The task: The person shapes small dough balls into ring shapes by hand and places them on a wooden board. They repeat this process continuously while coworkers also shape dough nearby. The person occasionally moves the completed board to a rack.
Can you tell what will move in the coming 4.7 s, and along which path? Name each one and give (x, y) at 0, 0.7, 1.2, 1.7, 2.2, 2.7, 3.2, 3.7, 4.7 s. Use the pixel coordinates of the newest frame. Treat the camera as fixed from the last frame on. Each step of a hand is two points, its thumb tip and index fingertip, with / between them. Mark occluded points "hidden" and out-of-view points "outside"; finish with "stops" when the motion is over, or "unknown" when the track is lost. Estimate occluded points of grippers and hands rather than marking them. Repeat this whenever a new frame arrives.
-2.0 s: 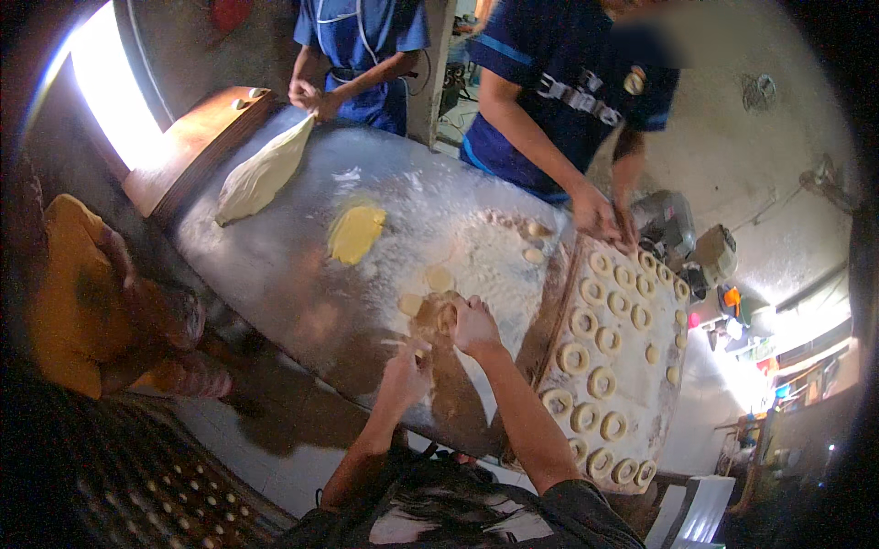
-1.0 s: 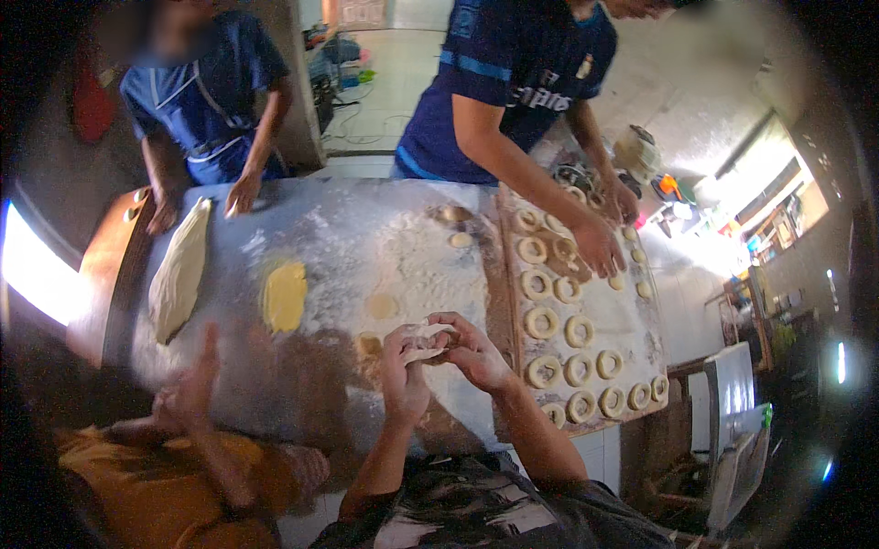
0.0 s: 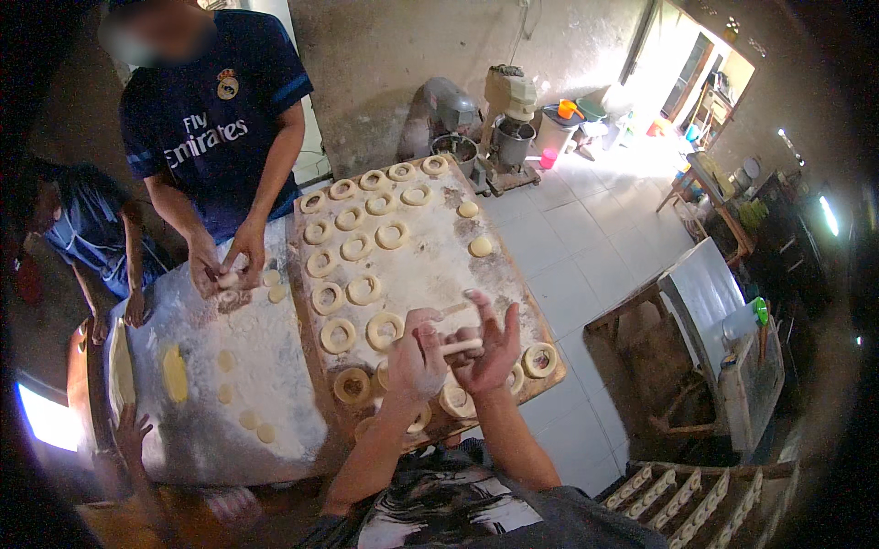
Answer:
small dough piece shaped into a ring: (460, 347) (481, 331) (478, 336) stops
small dough piece shaped into a ring: (265, 432) (265, 432) (265, 432) (266, 434) (244, 415) (268, 396) (473, 336) (543, 330) (525, 320)
left hand: (435, 321)/(436, 311) (472, 306)/(451, 272) (402, 354)/(375, 319) (277, 444)/(269, 441) (255, 419)/(242, 403) (268, 390)/(261, 376) (445, 323)/(443, 308) (515, 301)/(516, 295) (513, 313)/(516, 276)
right hand: (502, 306)/(461, 293) (493, 313)/(525, 273) (415, 347)/(417, 308) (278, 429)/(276, 411) (259, 398)/(255, 364) (283, 374)/(281, 353) (493, 312)/(467, 286) (573, 299)/(548, 278) (526, 312)/(558, 280)

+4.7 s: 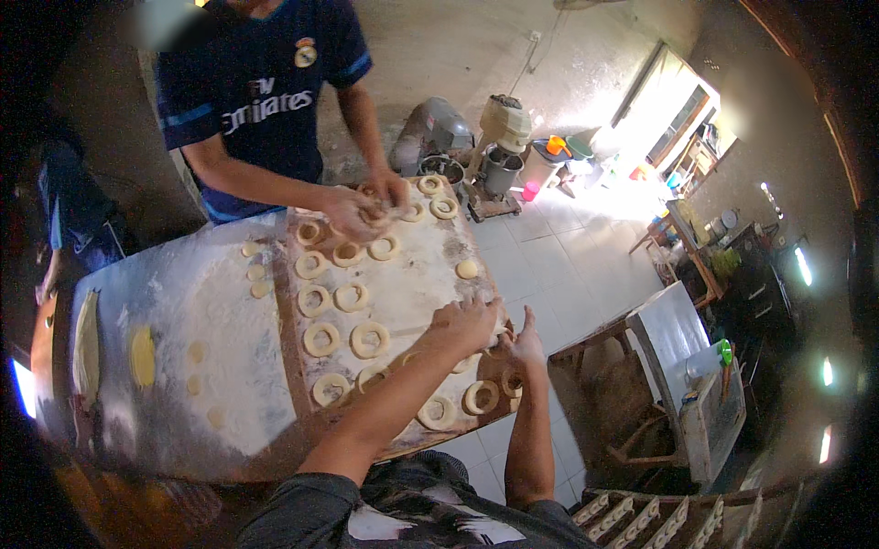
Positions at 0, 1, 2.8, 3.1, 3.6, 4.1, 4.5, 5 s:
small dough piece shaped into a ring: (216, 417) (215, 409) (427, 327) (421, 304) (418, 314) (414, 325) stops
left hand: (490, 336)/(494, 302) (216, 421)/(219, 420) (411, 311)/(410, 305) (412, 294)/(401, 276) (385, 316)/(380, 290) (218, 404)/(207, 397) (205, 387)/(198, 381) (187, 375)/(168, 359)
right hand: (500, 337)/(532, 308) (220, 411)/(217, 394) (427, 303)/(420, 282) (419, 285)/(433, 272) (412, 319)/(423, 289) (209, 375)/(203, 365) (197, 380)/(197, 366) (191, 359)/(193, 346)

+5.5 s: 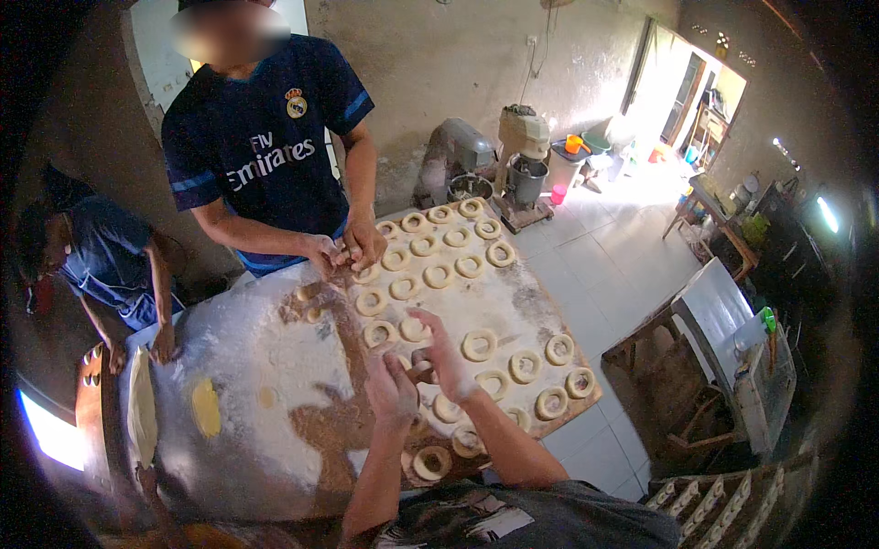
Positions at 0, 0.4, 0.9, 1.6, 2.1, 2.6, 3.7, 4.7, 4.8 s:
small dough piece shaped into a ring: (416, 368) (516, 335) (528, 323) (509, 326) stops
small dough piece shaped into a ring: (268, 397) (268, 397) (268, 397) (295, 392) (244, 403) (232, 412) (536, 302) (535, 312) (539, 315)
left hand: (388, 355)/(389, 348) (489, 317)/(485, 310) (519, 287)/(505, 279) (316, 411)/(301, 405) (259, 412)/(256, 408) (244, 414)/(234, 408) (520, 290)/(512, 289) (512, 321)/(492, 294) (493, 338)/(477, 319)
right hand: (426, 333)/(404, 320) (540, 300)/(508, 290) (531, 281)/(538, 272) (298, 387)/(296, 383) (259, 406)/(254, 389) (242, 410)/(235, 389) (550, 284)/(525, 272) (524, 303)/(524, 276) (512, 302)/(506, 279)

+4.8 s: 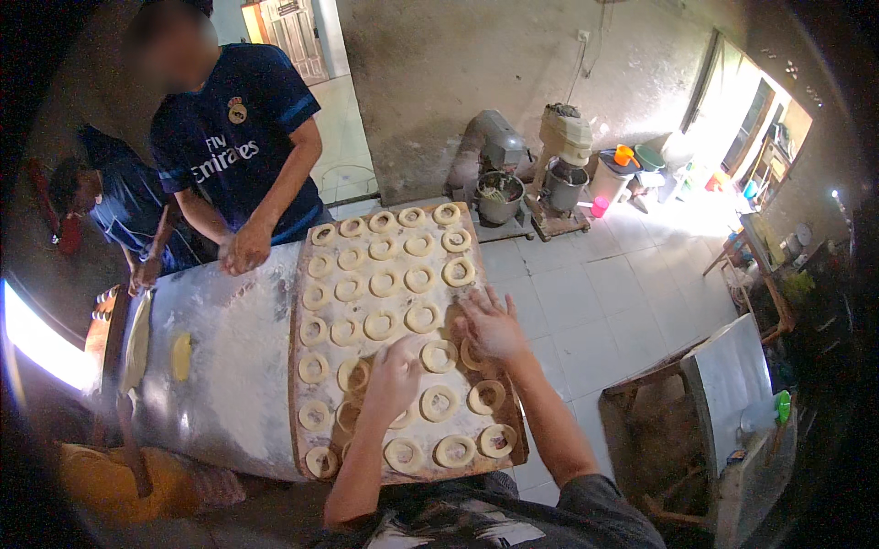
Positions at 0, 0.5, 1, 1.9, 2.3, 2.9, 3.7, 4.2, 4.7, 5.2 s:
small dough piece shaped into a ring: (438, 404) (438, 404) (438, 404) (442, 403) (462, 388) hidden hidden hidden hidden hidden
small dough piece shaped into a ring: (486, 398) (486, 398) (486, 398) (491, 395) (515, 374) hidden hidden hidden hidden hidden
small dough piece shaped into a ring: (474, 354) (474, 354) (474, 354) (480, 352) (493, 332) hidden hidden hidden hidden hidden
floured wooden board of dough rings: (401, 332) (401, 332) (401, 332) (388, 337) (388, 331) (502, 346) outside outside outside outside
left hand: (418, 365)/(408, 339) (283, 472)/(276, 464) (304, 437)/(296, 436) (280, 423)/(292, 420) (273, 452)/(297, 427) outside/(643, 537) outside outside outside outside
right hand: (462, 328)/(465, 301) (546, 358)/(550, 360) (533, 410)/(535, 412) (527, 385)/(517, 393) (563, 352)/(531, 374) (711, 267)/(673, 257) (387, 499)/(358, 482) (363, 500)/(368, 513) (355, 522)/(371, 530) outside

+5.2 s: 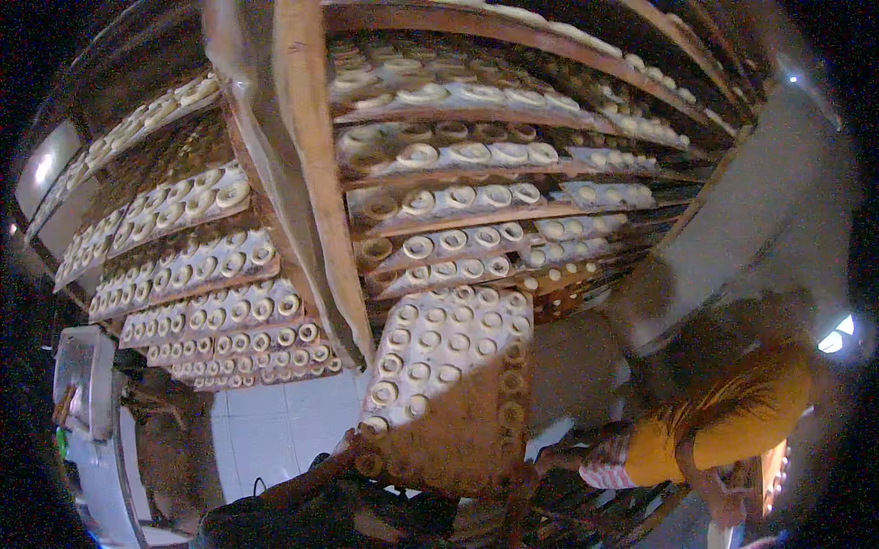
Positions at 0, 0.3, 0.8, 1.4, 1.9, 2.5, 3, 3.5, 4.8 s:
floured wooden board of dough rings: (446, 382) (451, 369) (447, 365) (440, 331) (435, 316) hidden hidden hidden hidden
left hand: (367, 434)/(361, 428) (397, 441)/(388, 437) (384, 461)/(385, 455) (374, 365)/(377, 363) (388, 308)/(388, 308) (418, 293)/(417, 294) (408, 387)/(410, 383) outside outside
right hand: (546, 453)/(524, 454) (570, 414)/(550, 419) (562, 397)/(545, 403) (514, 303)/(501, 310) (501, 255)/(491, 263) (509, 267)/(502, 274) (504, 499)/(501, 506) outside outside

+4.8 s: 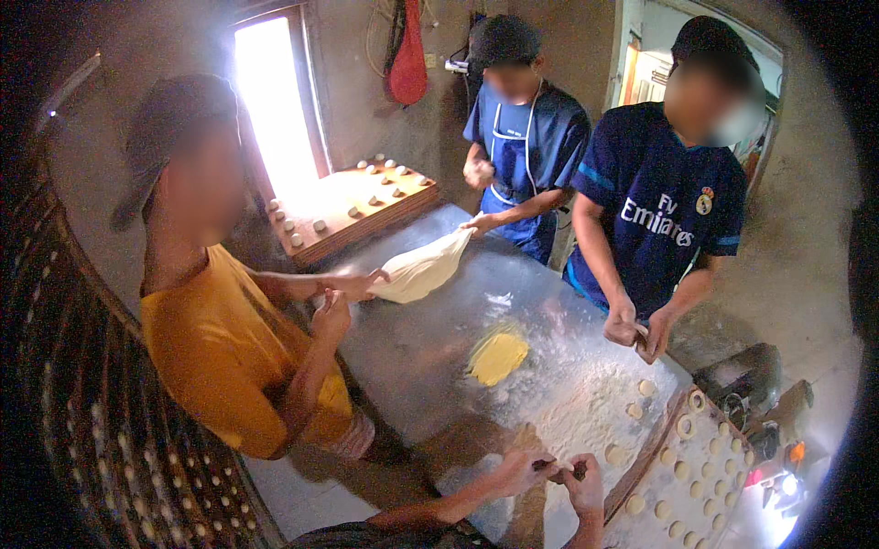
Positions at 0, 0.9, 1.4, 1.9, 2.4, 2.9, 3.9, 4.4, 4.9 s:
small dough piece shaped into a ring: (563, 469) (597, 527) outside outside outside stops
small dough piece shaped into a ring: outside outside outside outside outside outside (566, 453) (594, 486) (611, 526)
flat round dough piece: outside outside outside outside outside (605, 543) (529, 500) stops
left hand: (552, 473)/(554, 461) (599, 500)/(603, 490) outside outside outside/(624, 544) outside (559, 463)/(566, 444) (585, 463)/(588, 454) (615, 504)/(618, 500)
right hand: (560, 470)/(572, 464) (631, 518)/(626, 499) outside/(625, 544) outside outside outside/(627, 545) (568, 447)/(594, 429) (599, 469)/(605, 447) (637, 513)/(638, 495)

